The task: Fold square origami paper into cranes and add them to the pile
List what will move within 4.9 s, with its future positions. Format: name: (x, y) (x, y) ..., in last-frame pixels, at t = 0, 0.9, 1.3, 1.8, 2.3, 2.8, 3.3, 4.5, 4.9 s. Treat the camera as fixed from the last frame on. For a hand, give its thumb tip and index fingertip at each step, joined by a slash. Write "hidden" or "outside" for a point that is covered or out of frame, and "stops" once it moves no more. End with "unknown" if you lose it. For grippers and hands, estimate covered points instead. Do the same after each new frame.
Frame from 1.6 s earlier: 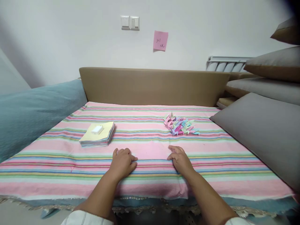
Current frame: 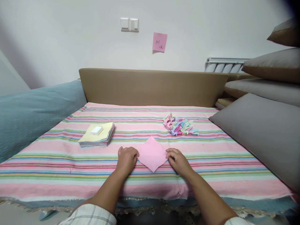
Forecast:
left hand: (134, 156)/(138, 157) (152, 171)/(156, 168) (156, 173)/(155, 171) (142, 159)/(144, 162) (138, 157)/(141, 161) (136, 159)/(140, 161) (141, 161)/(143, 158) (140, 153)/(135, 157) (142, 154)/(143, 153)
right hand: (171, 158)/(166, 159) (171, 158)/(164, 156) (171, 157)/(165, 156) (165, 160)/(165, 165) (169, 157)/(165, 153) (169, 159)/(163, 158) (170, 158)/(164, 157) (167, 153)/(168, 157) (167, 154)/(169, 158)

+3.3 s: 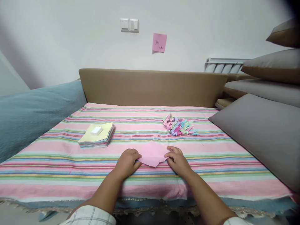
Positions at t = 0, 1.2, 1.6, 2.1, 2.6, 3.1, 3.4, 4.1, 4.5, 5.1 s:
pink origami paper sheet: (153, 154) (152, 151) (152, 151) (153, 149) (153, 150) (152, 151) (152, 151) (152, 150) (156, 145) (153, 155)
left hand: (141, 161)/(143, 158) (140, 154)/(135, 158) (141, 155)/(143, 153) (163, 186)/(164, 163) (153, 180)/(155, 162) (139, 167)/(139, 164) (137, 158)/(136, 156) (136, 157)/(137, 157) (139, 150)/(136, 151) (142, 148)/(140, 147)
right hand: (170, 159)/(164, 157) (167, 153)/(168, 157) (166, 155)/(169, 158) (166, 155)/(169, 157) (166, 155)/(169, 158) (166, 155)/(169, 158) (166, 155)/(169, 158) (168, 156)/(168, 157) (172, 151)/(172, 152) (166, 152)/(165, 148)

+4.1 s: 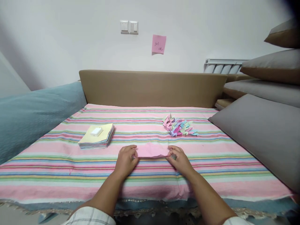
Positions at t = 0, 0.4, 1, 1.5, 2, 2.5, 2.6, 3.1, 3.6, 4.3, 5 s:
pink origami paper sheet: (152, 151) (156, 145) (153, 156) (151, 155) (151, 155) (151, 154) (152, 154) (156, 155) (157, 156) (155, 154) (152, 155)
left hand: (136, 157)/(137, 158) (139, 150)/(136, 152) (142, 149)/(140, 148) (143, 149)/(140, 145) (144, 156)/(141, 148) (147, 157)/(144, 148) (148, 159)/(146, 152) (151, 169)/(152, 162) (150, 165)/(151, 167) (147, 164)/(150, 157) (148, 166)/(149, 161)
right hand: (168, 157)/(168, 157) (172, 152)/(172, 152) (166, 153)/(165, 149) (156, 162)/(153, 155) (156, 162)/(154, 155) (156, 162)/(154, 156) (156, 162)/(153, 156) (158, 161)/(156, 158) (160, 161)/(156, 159) (157, 163)/(153, 158) (154, 164)/(152, 159)

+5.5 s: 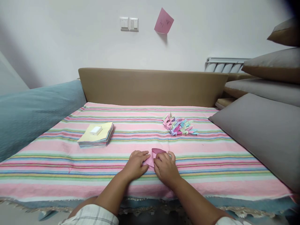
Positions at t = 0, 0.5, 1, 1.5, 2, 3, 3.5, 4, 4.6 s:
pink origami paper sheet: (153, 157) (153, 160) (154, 161) (155, 161) (154, 161) (156, 163) (155, 164) (159, 164) (156, 161)
left hand: (146, 166)/(152, 156) (146, 160)/(148, 163) (149, 162)/(149, 164) (148, 162)/(149, 162) (148, 161)/(148, 164) (148, 163)/(157, 159) (147, 164)/(157, 158) (162, 169)/(162, 158) (158, 184)/(159, 169)
right hand: (155, 163)/(155, 164) (157, 166)/(158, 169) (157, 167)/(157, 169) (167, 152)/(163, 145) (162, 158)/(155, 152) (164, 158)/(159, 155) (161, 162)/(160, 163) stops

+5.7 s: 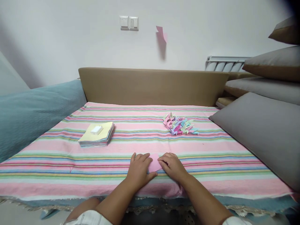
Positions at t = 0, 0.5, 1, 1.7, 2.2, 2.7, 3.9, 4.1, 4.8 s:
pink origami paper sheet: (155, 162) (152, 158) (151, 159) (151, 160) (152, 160) (152, 159) (152, 157) (153, 157) (156, 157)
left hand: (157, 176)/(154, 162) (145, 161)/(146, 153) (143, 161)/(146, 155) (145, 158)/(145, 157) (147, 161)/(148, 163) (151, 163)/(151, 162) (156, 168)/(153, 158) (156, 168)/(153, 158) (158, 167)/(156, 157)
right hand: (160, 161)/(157, 162) (159, 161)/(157, 160) (157, 162)/(155, 158) (156, 163)/(155, 158) (157, 162)/(155, 157) (157, 163)/(154, 157) (158, 162)/(156, 159) (158, 162)/(157, 160) (160, 163)/(159, 147)

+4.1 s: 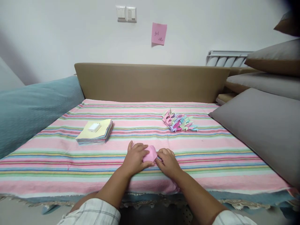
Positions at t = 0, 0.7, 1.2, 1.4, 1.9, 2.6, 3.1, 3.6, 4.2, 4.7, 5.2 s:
left hand: (154, 165)/(151, 155) (156, 164)/(154, 154) (157, 164)/(155, 158) (158, 164)/(153, 162) (158, 165)/(153, 162) (156, 162)/(153, 162) (155, 163)/(150, 161) (152, 162)/(147, 161) (152, 161)/(147, 160) (148, 158)/(146, 160) (147, 158)/(143, 159)
right hand: (157, 159)/(155, 157) (159, 159)/(158, 144) (161, 161)/(157, 150) (161, 160)/(161, 156) (159, 163)/(155, 157) (158, 162)/(156, 160) (160, 160)/(159, 160) (164, 160)/(160, 160) (161, 161)/(160, 161) (156, 159)/(159, 162) (155, 159)/(158, 161)

